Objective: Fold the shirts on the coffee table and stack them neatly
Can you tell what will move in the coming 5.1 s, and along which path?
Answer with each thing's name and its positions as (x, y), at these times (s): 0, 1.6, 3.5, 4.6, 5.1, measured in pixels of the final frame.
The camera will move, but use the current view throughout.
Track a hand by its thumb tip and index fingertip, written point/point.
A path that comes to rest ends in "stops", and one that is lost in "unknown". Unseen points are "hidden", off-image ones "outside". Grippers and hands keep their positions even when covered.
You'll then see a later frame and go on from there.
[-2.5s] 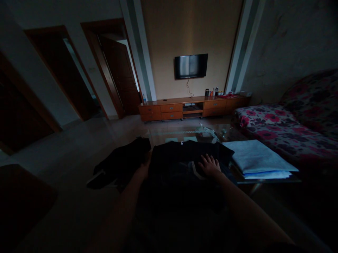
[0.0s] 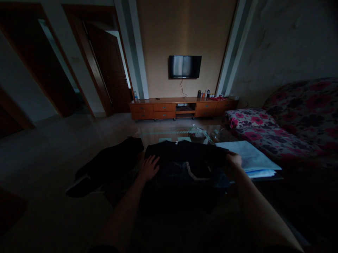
black T-shirt with graphic print: (182, 174) (178, 172) (180, 170) (178, 171) (177, 162)
right hand: (229, 156)/(228, 152) (190, 156)/(191, 156) (199, 141)/(199, 143) (195, 160)/(196, 152) (189, 146)/(191, 140)

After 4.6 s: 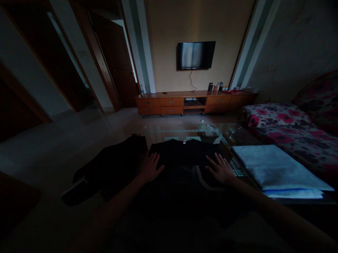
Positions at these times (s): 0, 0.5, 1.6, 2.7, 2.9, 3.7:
black T-shirt with graphic print: (186, 179) (185, 167) (186, 170) (189, 178) (189, 179) (190, 181)
left hand: (164, 166)/(159, 156) (162, 144)/(158, 145) (155, 156)/(154, 155) (135, 180)/(137, 185) (138, 180)/(138, 186) (145, 196)/(138, 194)
right hand: (207, 167)/(207, 156) (199, 148)/(201, 141) (211, 152)/(214, 146) (242, 193)/(248, 196) (249, 195)/(254, 200) (246, 203)/(249, 203)

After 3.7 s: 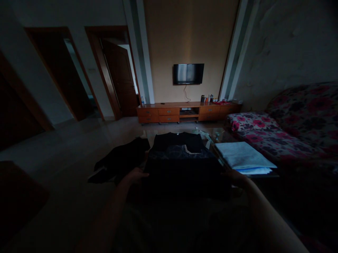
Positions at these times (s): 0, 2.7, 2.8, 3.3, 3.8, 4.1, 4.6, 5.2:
black T-shirt with graphic print: (182, 163) (183, 165) (183, 165) (184, 164) (182, 161) (181, 160) (181, 159) (181, 155)
left hand: (152, 173)/(146, 174) (124, 179)/(126, 180) (124, 180)/(126, 181) (141, 159)/(141, 158) (151, 155)/(151, 155) (152, 154)/(152, 154) (162, 164)/(160, 159) (160, 161)/(159, 156)
right hand: (219, 175)/(221, 174) (254, 173)/(255, 176) (256, 174)/(256, 177) (228, 153)/(230, 155) (213, 152)/(212, 152) (213, 152)/(213, 150) (204, 164)/(205, 158) (201, 160)/(203, 155)

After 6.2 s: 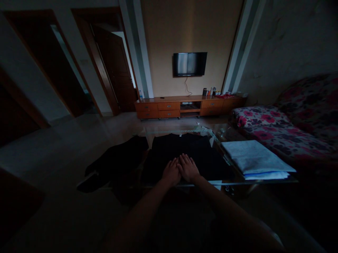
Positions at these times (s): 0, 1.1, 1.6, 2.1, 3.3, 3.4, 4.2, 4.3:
left hand: (181, 171)/(182, 161) (161, 171)/(155, 164) (182, 169)/(179, 157) (159, 160)/(153, 153) (156, 143)/(154, 140) (157, 142)/(155, 139) (162, 139)/(160, 139) (160, 139)/(158, 139)
right hand: (178, 165)/(180, 157) (212, 163)/(217, 159) (177, 163)/(177, 156) (208, 158)/(213, 151) (207, 141)/(206, 136) (203, 140)/(202, 135) (198, 136)/(197, 136) (204, 138)/(200, 137)

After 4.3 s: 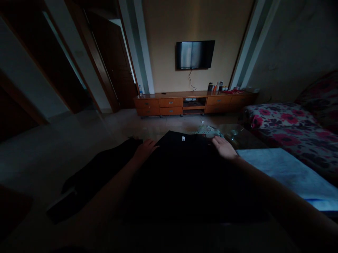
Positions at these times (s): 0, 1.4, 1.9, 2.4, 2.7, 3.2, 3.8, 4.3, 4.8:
black T-shirt with graphic print: (186, 174) (193, 200) (192, 193) (193, 195) (190, 197) stops
left hand: (158, 146)/(156, 145) (151, 198)/(162, 180) (146, 186)/(154, 174) (154, 179)/(156, 177) (172, 182)/(171, 166) (183, 178)/(181, 165) (179, 177)/(175, 163) (167, 172)/(163, 161) (160, 170)/(153, 161)
right hand: (214, 145)/(210, 143) (234, 189)/(228, 177) (236, 181)/(231, 175) unknown

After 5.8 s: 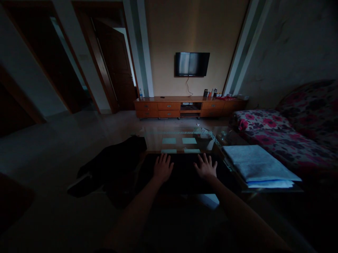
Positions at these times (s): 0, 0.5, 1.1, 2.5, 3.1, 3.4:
left hand: (174, 164)/(172, 157) (179, 171)/(175, 161) (176, 163)/(176, 156) (183, 178)/(181, 165) (156, 175)/(155, 165) (155, 176)/(153, 168)
right hand: (195, 163)/(199, 156) (191, 166)/(196, 158) (179, 163)/(181, 154) (181, 171)/(181, 162) (216, 172)/(222, 163) (212, 176)/(218, 165)

